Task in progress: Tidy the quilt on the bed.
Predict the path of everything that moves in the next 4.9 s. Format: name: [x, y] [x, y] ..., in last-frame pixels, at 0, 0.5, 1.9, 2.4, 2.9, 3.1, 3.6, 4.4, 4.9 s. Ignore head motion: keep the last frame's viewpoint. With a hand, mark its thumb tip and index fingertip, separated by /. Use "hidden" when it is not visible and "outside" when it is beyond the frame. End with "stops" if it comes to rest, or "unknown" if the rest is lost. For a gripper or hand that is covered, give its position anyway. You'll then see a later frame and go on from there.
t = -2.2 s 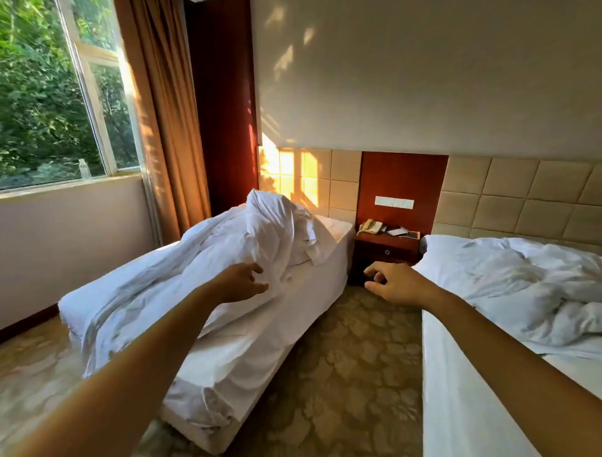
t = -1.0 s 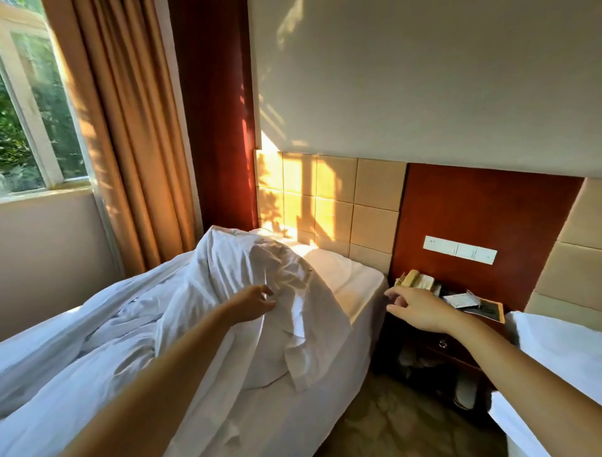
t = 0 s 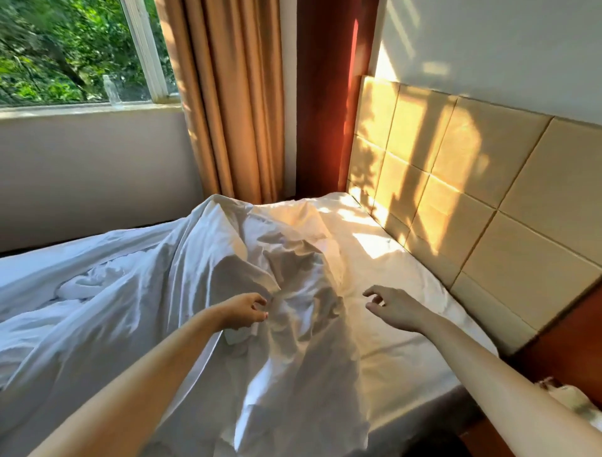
white quilt: [183, 311] [183, 311] hidden hidden [316, 253] [325, 244] [326, 263] [351, 277] [323, 290]
left hand: [268, 313]/[266, 303] [309, 294]/[299, 289] unknown
right hand: [366, 301]/[362, 294] [377, 266]/[375, 267] unknown

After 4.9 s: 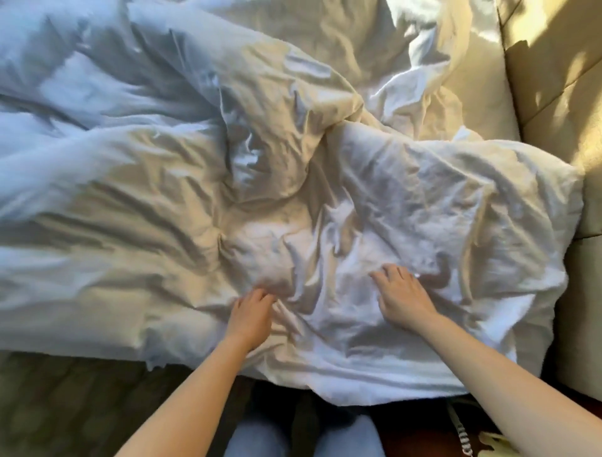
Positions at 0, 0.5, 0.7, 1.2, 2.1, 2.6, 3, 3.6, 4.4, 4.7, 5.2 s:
white quilt: [254, 198] [212, 143] [212, 143] outside outside outside outside outside outside outside outside
left hand: [267, 307]/[276, 293] outside outside outside outside outside outside outside outside outside outside
right hand: [381, 293]/[372, 270] [147, 248]/[120, 211] outside outside outside outside outside outside outside outside outside

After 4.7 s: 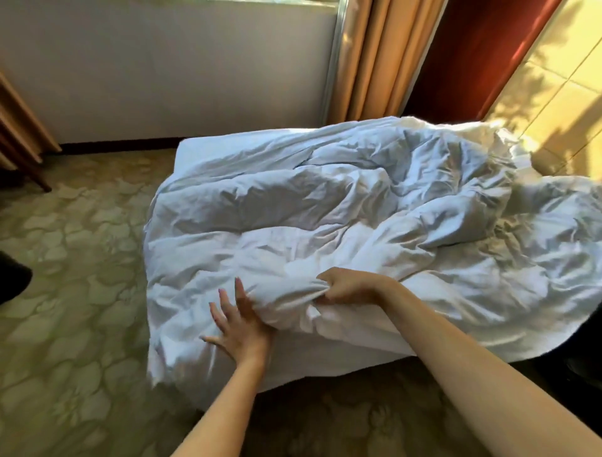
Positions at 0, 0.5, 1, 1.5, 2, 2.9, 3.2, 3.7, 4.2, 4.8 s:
white quilt: [367, 231] [359, 189] [327, 124] [356, 203] [356, 203] [356, 203] [356, 203] [490, 169] [552, 130] [348, 202]
left hand: [275, 311]/[235, 277] [176, 202]/[178, 183] [230, 85]/[230, 64] [302, 192]/[298, 181] [411, 176]/[411, 170] [573, 199]/[575, 180] [554, 210]/[562, 187] [551, 218]/[550, 219] [575, 140]/[572, 138] [514, 172]/[499, 167]
right hand: [312, 301]/[317, 301] [379, 257]/[374, 246] [356, 77]/[369, 84] [461, 239]/[473, 245] [514, 222]/[518, 212] outside [601, 247]/outside [564, 250]/[559, 228] outside [545, 154]/[531, 145]

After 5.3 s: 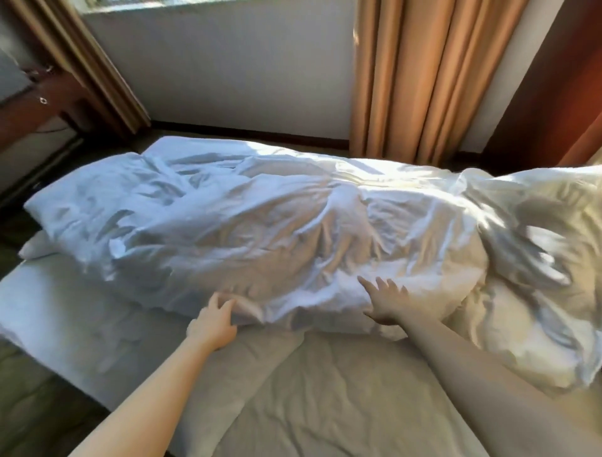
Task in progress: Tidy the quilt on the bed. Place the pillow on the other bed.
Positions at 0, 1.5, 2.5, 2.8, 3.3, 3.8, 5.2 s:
white quilt: [310, 236] [310, 236] [310, 236] [155, 220] [139, 154] [175, 209] [168, 228]
white pillow: hidden [118, 298] [118, 298] [118, 298] [118, 298] [118, 298] [79, 310]
left hand: [233, 321]/[233, 298] outside/[2, 287] [32, 205]/[55, 222] [45, 216]/[67, 221] [54, 141]/[66, 141] [51, 185]/[65, 191] outside
right hand: [361, 306]/[359, 273] [99, 268]/[103, 235] [82, 244]/[106, 217] [63, 220]/[81, 194] [58, 122]/[66, 126] [97, 214]/[108, 218] [38, 336]/[45, 340]

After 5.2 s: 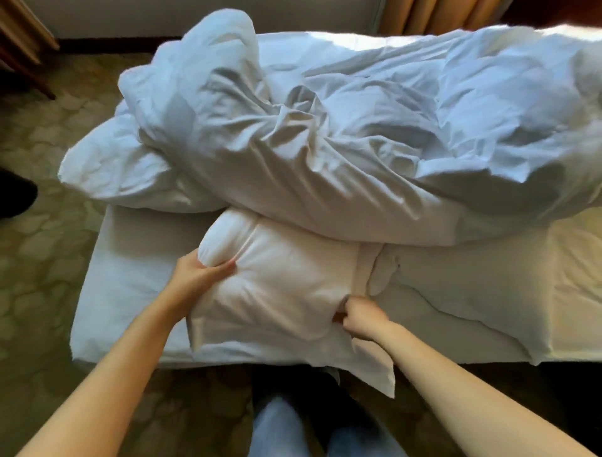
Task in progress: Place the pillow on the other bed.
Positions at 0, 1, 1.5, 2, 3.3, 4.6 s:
white pillow: [287, 283] [268, 314] [233, 340] [182, 452] hidden hidden
left hand: [238, 260]/[226, 247] [248, 245]/[229, 226] [196, 272]/[185, 250] [152, 373]/[154, 340] unknown
right hand: [338, 315]/[341, 317] [315, 280]/[346, 257] [291, 323]/[328, 296] outside/[290, 450] unknown

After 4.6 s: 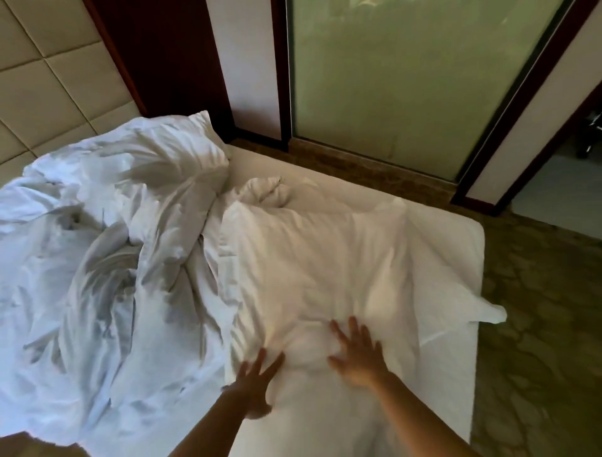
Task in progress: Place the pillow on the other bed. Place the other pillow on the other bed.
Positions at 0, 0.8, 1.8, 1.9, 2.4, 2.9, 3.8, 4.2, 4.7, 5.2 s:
white pillow: [320, 316] [209, 400] hidden hidden hidden hidden hidden hidden hidden hidden
left hand: [273, 399]/[281, 345] outside unknown
right hand: [329, 353]/[336, 317] outside unknown

